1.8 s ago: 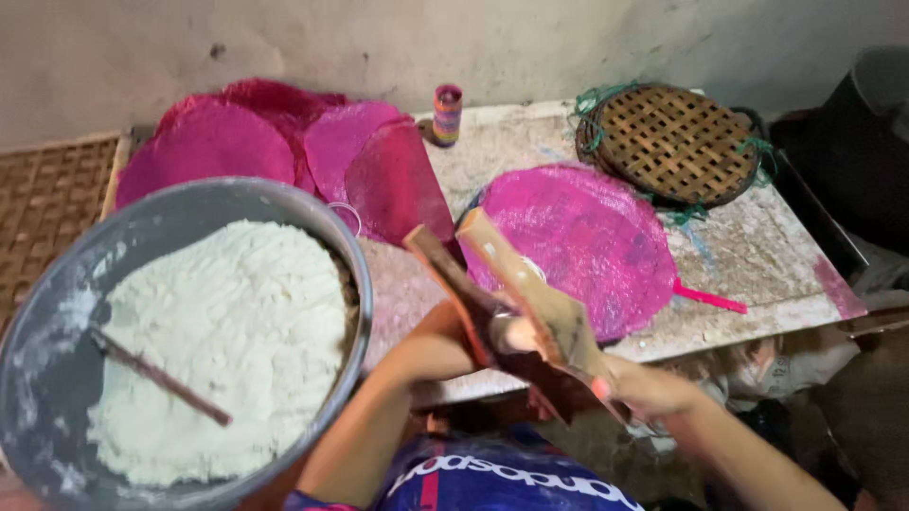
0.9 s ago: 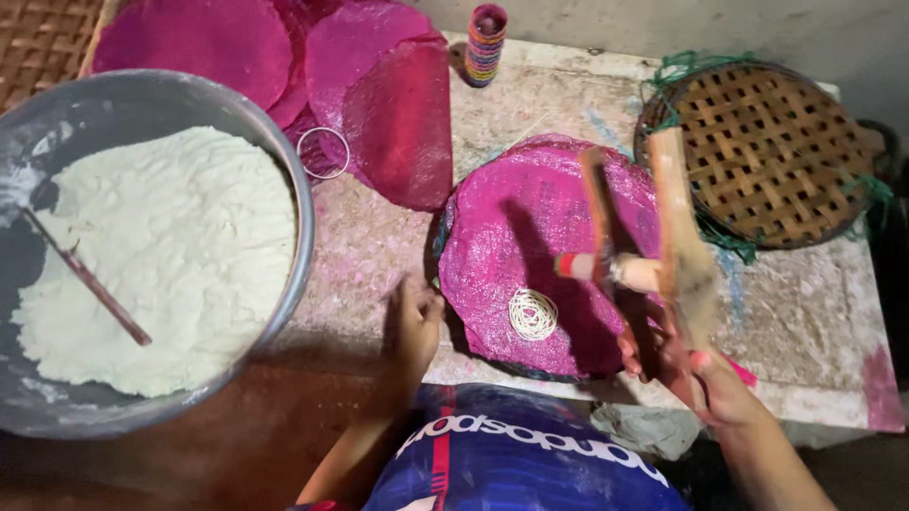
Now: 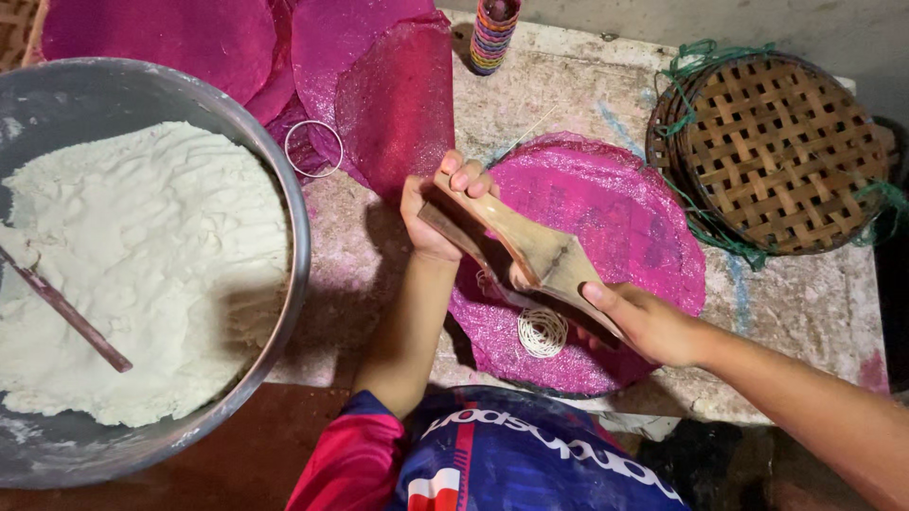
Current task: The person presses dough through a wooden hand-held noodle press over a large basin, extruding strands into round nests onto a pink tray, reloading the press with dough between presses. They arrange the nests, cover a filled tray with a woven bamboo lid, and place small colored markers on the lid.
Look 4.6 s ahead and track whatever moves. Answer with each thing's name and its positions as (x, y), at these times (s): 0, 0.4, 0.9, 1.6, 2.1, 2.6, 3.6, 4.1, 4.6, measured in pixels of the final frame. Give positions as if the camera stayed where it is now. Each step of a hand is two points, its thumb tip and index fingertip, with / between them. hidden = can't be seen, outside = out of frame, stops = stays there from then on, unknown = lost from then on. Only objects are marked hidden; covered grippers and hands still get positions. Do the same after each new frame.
wooden noodle press: (531, 267) (524, 255) (546, 239) (550, 258) (527, 198) (533, 194) (586, 157) (584, 150) (576, 138)
left hand: (421, 178)/(449, 173) (422, 164)/(444, 162) (452, 160)/(500, 172) (433, 197)/(478, 166) (414, 111)/(444, 120) (419, 108)/(450, 114) (481, 160)/(484, 138) (480, 53)/(508, 75) (476, 49)/(502, 71)
right hand: (598, 285)/(588, 338) (593, 274)/(590, 326) (612, 255)/(604, 293) (623, 279)/(591, 315) (581, 212)/(583, 253) (582, 203)/(593, 251) (625, 189)/(619, 224) (630, 173)/(632, 212) (627, 160)/(616, 183)

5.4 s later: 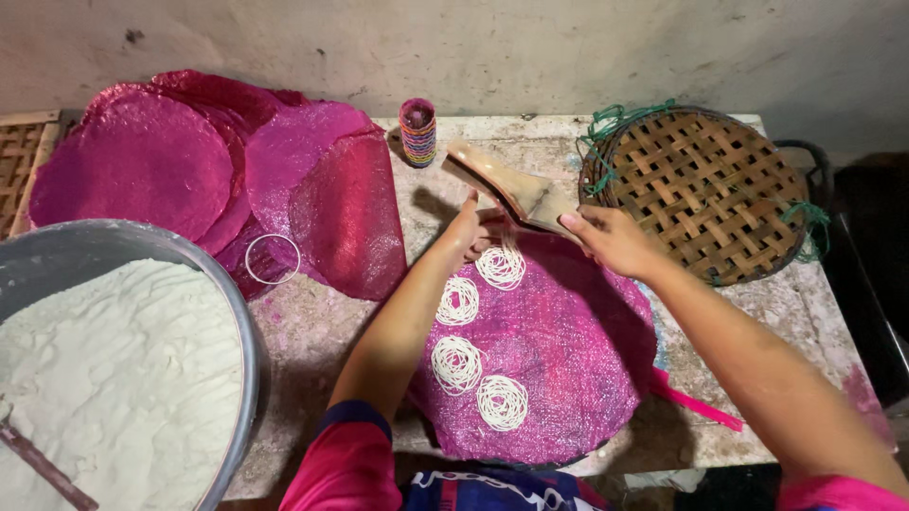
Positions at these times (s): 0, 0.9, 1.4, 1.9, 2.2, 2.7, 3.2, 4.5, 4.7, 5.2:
wooden noodle press: (528, 199) (515, 301) (519, 297) (530, 273) (540, 254) (459, 378) outside (48, 461) outside outside
wooden dough spatula: (40, 464) (40, 464) (40, 464) (40, 464) (40, 464) (40, 464) (40, 464) (40, 464) (40, 464) (76, 367)
left hand: (478, 191)/(502, 204) (409, 234)/(435, 255) (414, 236)/(437, 253) (472, 244)/(502, 262) (476, 269)/(485, 259) (480, 395)/(497, 371) outside (77, 486)/outside outside outside
right hand: (567, 219)/(575, 231) (560, 306)/(575, 335) (564, 304)/(580, 329) (577, 287)/(598, 310) (582, 279)/(594, 297) (549, 452)/(581, 385) outside/(434, 487) outside outside (128, 377)/(117, 361)

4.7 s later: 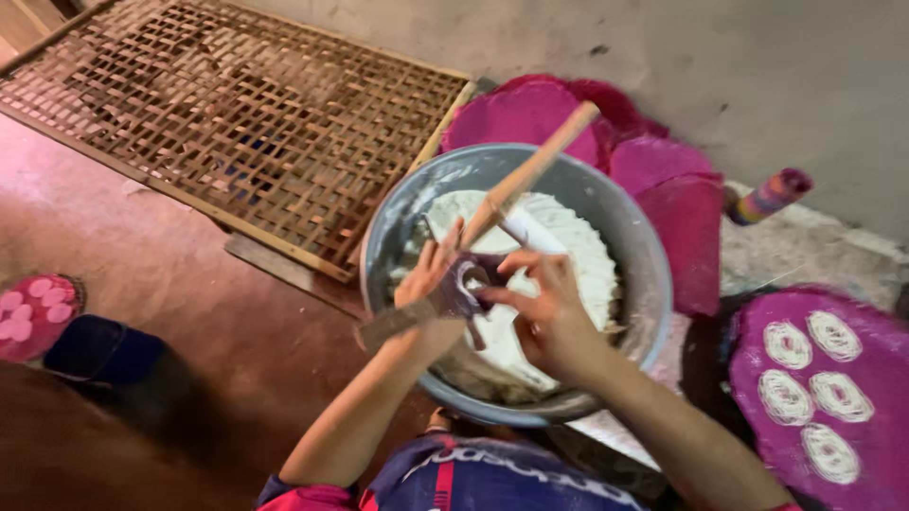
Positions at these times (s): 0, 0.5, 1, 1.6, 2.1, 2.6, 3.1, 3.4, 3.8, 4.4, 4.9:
wooden noodle press: (472, 264) (392, 237) (407, 236) (457, 255) (464, 259) (486, 260) (497, 260) (473, 257) (468, 253) (451, 236) (453, 204)
wooden dough spatula: (473, 332) (482, 256) (468, 286) (505, 262) (498, 272) (491, 269) (516, 275) (533, 270) (533, 276) (518, 257) (525, 291)
left hand: (476, 294)/(468, 244) (417, 240)/(396, 200) (423, 246)/(406, 212) (460, 300)/(459, 240) (474, 291)/(470, 242) (490, 294)/(493, 238) (503, 296)/(511, 256) (488, 293)/(493, 242) (476, 282)/(484, 232) (466, 260)/(465, 218) (462, 234)/(461, 190)
right hand: (530, 305)/(503, 284) (510, 280)/(505, 265) (500, 294)/(487, 291) (534, 282)/(527, 270) (540, 300)/(529, 282) (532, 296)/(527, 277) (558, 303)/(543, 281) (595, 310)/(568, 277) (592, 320)/(573, 285) (566, 299)/(548, 264) (527, 316)/(524, 286)

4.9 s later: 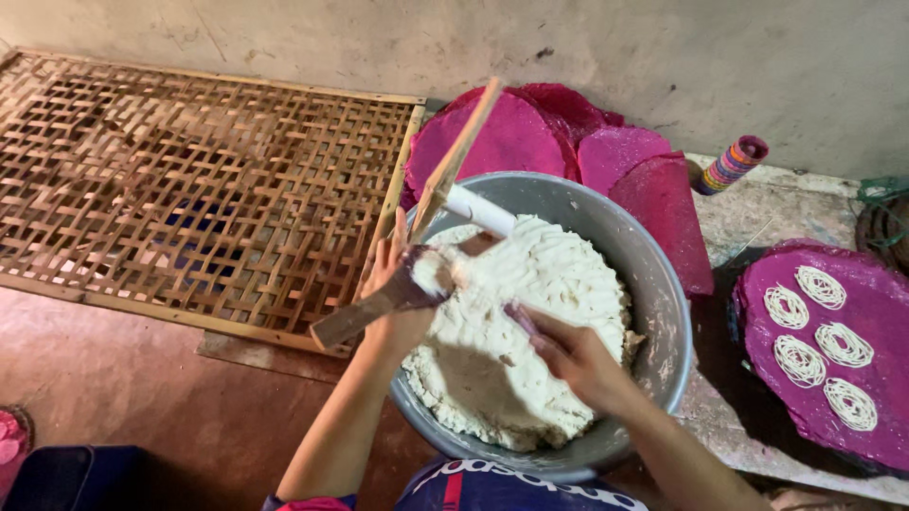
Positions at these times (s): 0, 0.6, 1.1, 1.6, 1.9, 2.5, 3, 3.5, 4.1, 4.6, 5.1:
wooden noodle press: (429, 253) (450, 249) (716, 448) (860, 410) outside outside outside outside (908, 376) (876, 377) outside
wooden dough spatula: (523, 321) (494, 388) stops
round pink mesh tray: (838, 349) (838, 349) (838, 349) (838, 349) (828, 357) (811, 358) (838, 355) stops
left hand: (446, 281)/(433, 236) (458, 300)/(465, 279) (671, 451)/(687, 418) (802, 426)/(809, 378) (733, 388)/(695, 358) (728, 297)/(715, 266) (865, 322)/(898, 309) (787, 308)/(814, 306) (802, 287)/(835, 287) (769, 364)/(761, 347) (859, 299)/outside
right hand: (530, 345)/(518, 312) (550, 313)/(531, 268) outside/(881, 507) outside/(865, 436) outside outside outside outside outside outside outside

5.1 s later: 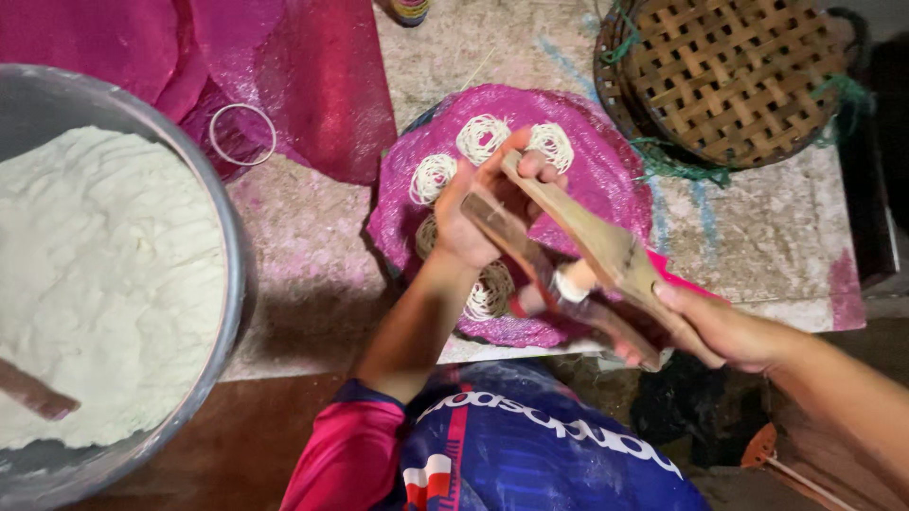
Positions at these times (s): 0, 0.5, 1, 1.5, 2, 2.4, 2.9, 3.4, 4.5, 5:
wooden noodle press: (579, 270) (606, 230) (616, 223) (620, 206) (647, 223) (654, 155) (653, 160) (690, 160) (744, 269) (766, 267)
woven bamboo lid with green strings: (727, 74) (727, 74) (727, 74) (727, 74) (727, 74) (727, 74) (727, 74) (727, 74) (727, 74) (743, 58)
left hand: (455, 162)/(521, 142) (486, 130)/(508, 141) (491, 122)/(517, 130) (525, 179)/(547, 208) (500, 123)/(554, 115) (504, 63)/(536, 92) (499, 62)/(534, 92) (538, 78)/(587, 102) (331, 234)/(330, 216) (343, 257)/(337, 236)
right hand: (659, 284)/(617, 324) (655, 255)/(653, 308) (660, 245)/(658, 291) (652, 235)/(636, 260) (685, 245)/(646, 291) (671, 201)/(664, 241) (669, 194)/(662, 240) (697, 186)/(692, 228) (701, 300)/(746, 287) (776, 116)/(786, 128)

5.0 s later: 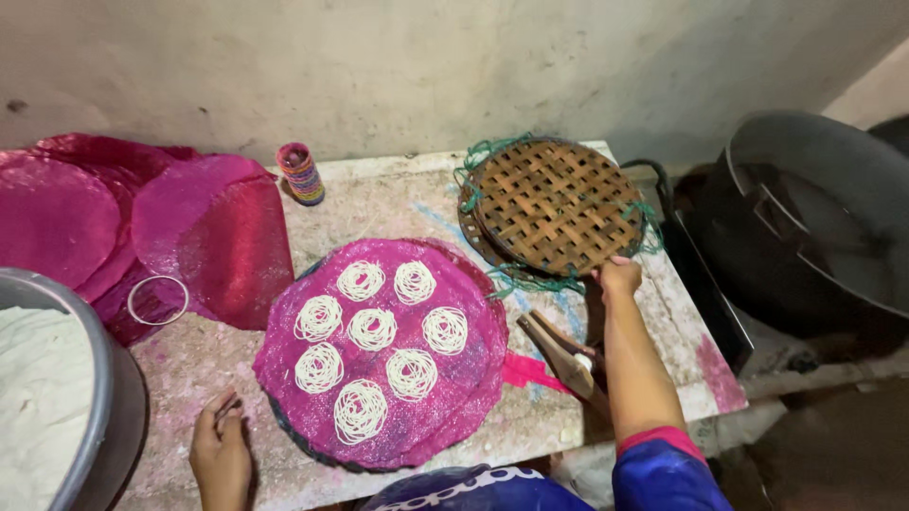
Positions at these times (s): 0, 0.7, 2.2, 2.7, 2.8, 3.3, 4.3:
woven bamboo lid with green strings: (557, 206) (566, 176) (565, 210) (558, 212) stops
left hand: (235, 408)/(233, 388) (456, 203)/(467, 205) (467, 159)/(469, 169) (299, 206)/(298, 200) (264, 249)/(263, 242) (276, 378)/(263, 360) (285, 334)/(279, 326)
right hand: (598, 242)/(611, 249) (610, 252)/(630, 230) (874, 304)/(865, 286) (767, 404)/(790, 407) (701, 376)/(714, 370) (492, 320)/(503, 304) (517, 360)/(522, 348)

